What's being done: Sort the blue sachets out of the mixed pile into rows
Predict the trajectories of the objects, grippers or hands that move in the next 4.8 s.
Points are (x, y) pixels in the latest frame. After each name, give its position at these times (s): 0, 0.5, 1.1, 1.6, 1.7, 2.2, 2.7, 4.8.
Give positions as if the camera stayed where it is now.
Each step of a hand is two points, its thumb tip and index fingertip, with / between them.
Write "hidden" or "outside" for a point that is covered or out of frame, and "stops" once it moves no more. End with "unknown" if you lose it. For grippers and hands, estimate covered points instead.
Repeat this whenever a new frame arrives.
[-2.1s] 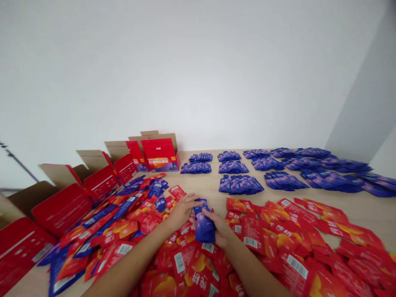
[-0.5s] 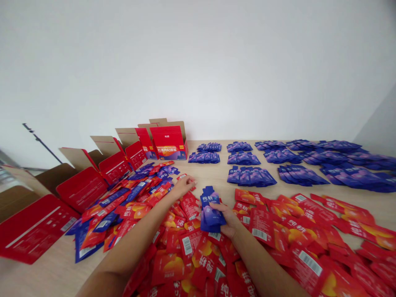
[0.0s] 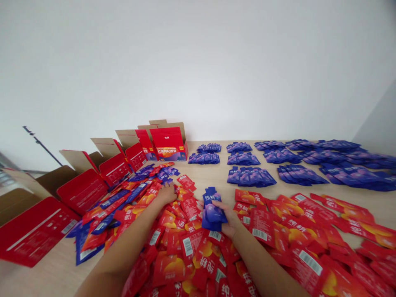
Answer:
blue sachet: (167, 181) (187, 178) hidden hidden hidden hidden hidden hidden
left hand: (175, 195)/(172, 183) (175, 176)/(181, 174) (195, 188)/(199, 183) (171, 188)/(171, 183) (171, 187)/(172, 183) (170, 193)/(170, 189) (173, 187)/(171, 184) (207, 195)/(203, 203)

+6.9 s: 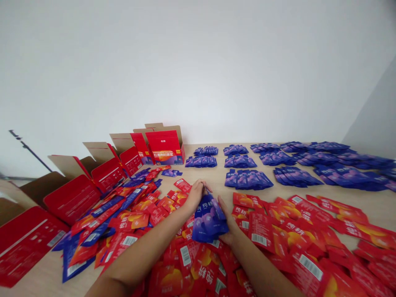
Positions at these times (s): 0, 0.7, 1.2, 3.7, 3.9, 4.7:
blue sachet: hidden hidden hidden (169, 171) (197, 189) hidden
left hand: (205, 184)/(205, 186) (177, 176)/(178, 170) unknown

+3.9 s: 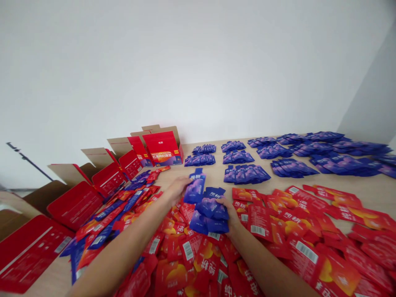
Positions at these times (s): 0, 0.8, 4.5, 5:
stack of blue sachets: hidden (211, 209) (204, 175) (202, 175)
left hand: (193, 179)/(193, 183) (212, 201)/(207, 192) (203, 177)/(200, 170) (203, 188)/(200, 174)

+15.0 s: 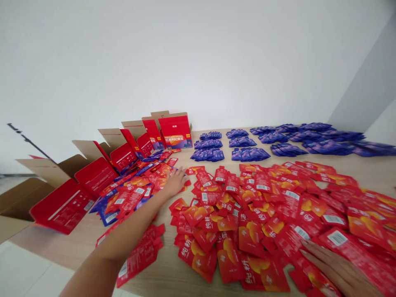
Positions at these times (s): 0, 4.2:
bunch of red sachets: (152, 190) (160, 191)
left hand: (186, 178)/(187, 170) (200, 171)/(192, 166)

